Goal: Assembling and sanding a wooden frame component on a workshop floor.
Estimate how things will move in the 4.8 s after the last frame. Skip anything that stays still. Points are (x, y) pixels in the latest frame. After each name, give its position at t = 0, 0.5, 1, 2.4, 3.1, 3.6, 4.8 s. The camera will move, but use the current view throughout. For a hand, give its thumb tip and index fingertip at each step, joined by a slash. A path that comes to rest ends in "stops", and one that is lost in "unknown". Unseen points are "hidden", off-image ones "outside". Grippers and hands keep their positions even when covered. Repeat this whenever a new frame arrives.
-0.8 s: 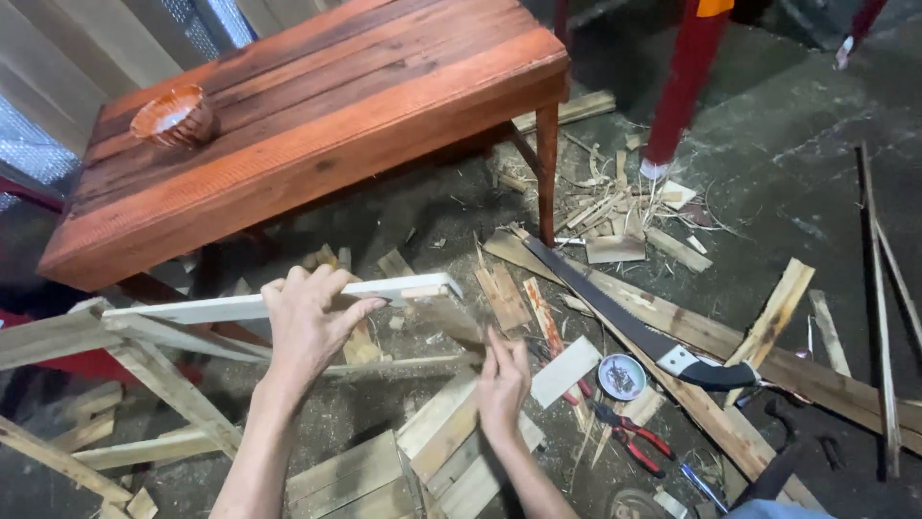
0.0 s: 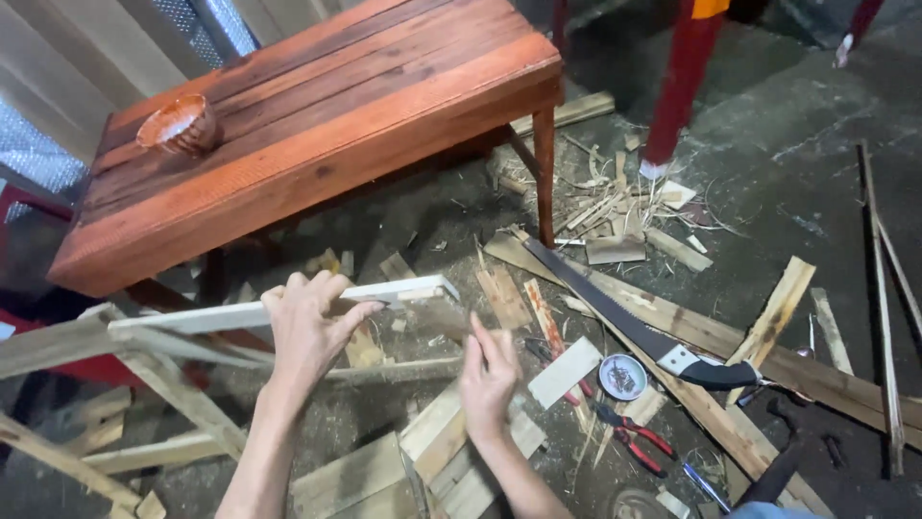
small piece of sandpaper: (473, 323) (484, 342) (461, 315) (445, 296) (453, 302) (446, 291) (463, 317)
right hand: (472, 345)/(476, 323) (483, 350)/(484, 329) (467, 336)/(469, 316) (452, 323)/(449, 303) (454, 326)/(452, 310) (451, 318)/(450, 303) (475, 326)/(465, 316)

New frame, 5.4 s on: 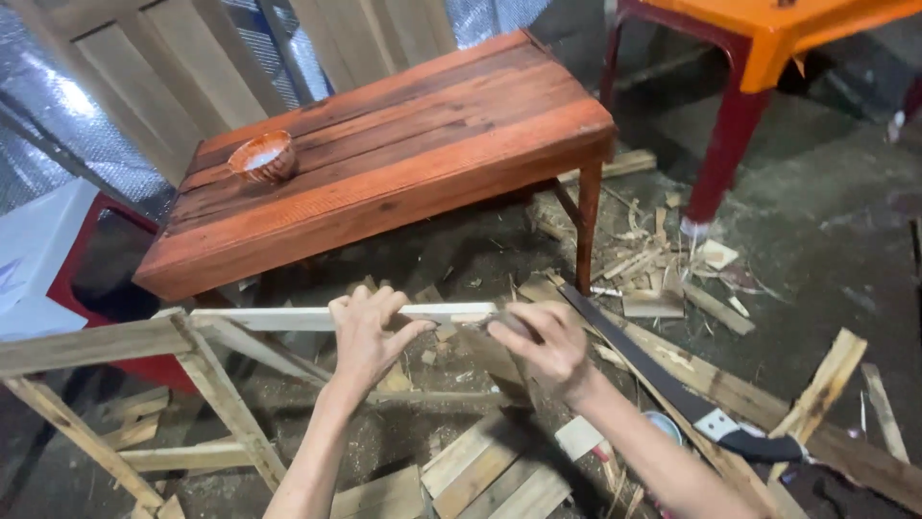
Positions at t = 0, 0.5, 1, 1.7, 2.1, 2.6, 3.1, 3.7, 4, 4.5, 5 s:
small piece of sandpaper: (504, 320) (513, 357) (511, 357) (530, 390) (528, 389) (522, 390) (530, 388) (506, 375) (509, 368) (525, 392) (502, 345)
right hand: (513, 344)/(490, 339) (512, 362)/(509, 367) (508, 369)/(508, 347) (522, 404)/(527, 386) (523, 399)/(528, 380) (522, 402)/(526, 381) (519, 400)/(526, 382) (507, 394)/(517, 373) (503, 392)/(517, 367) (517, 399)/(527, 376) (504, 370)/(512, 345)

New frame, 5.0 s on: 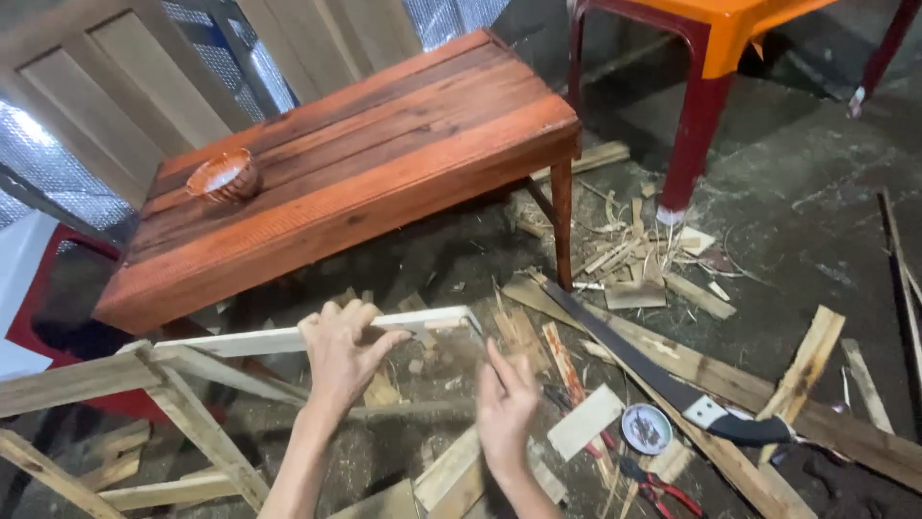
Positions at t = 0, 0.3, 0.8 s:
small piece of sandpaper: (484, 347) (489, 355) (494, 372)

